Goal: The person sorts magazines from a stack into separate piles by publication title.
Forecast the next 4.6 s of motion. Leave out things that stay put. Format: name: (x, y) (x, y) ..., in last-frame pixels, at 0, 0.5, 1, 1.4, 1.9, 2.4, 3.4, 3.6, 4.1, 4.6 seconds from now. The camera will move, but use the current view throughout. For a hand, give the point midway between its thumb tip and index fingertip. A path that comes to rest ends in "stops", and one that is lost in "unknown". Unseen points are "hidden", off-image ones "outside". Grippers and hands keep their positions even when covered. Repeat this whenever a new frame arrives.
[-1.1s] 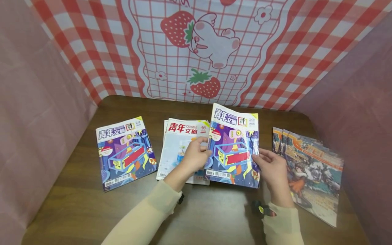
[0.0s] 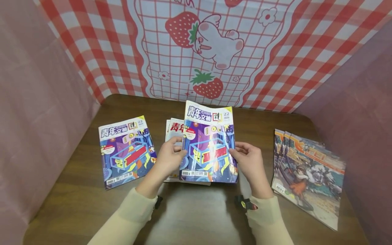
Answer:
purple illustrated magazine, issue 22: (209, 144) (191, 143) (176, 144) (161, 145) (145, 149) (131, 153) (121, 158) (121, 159) (121, 159) hidden
left hand: (190, 145) (172, 147) (157, 149) (144, 151) (127, 155) (115, 162) (104, 168) (103, 168) (102, 172) unknown
right hand: (234, 146) (217, 144) (202, 143) (189, 143) (173, 143) (161, 144) (147, 147) stops

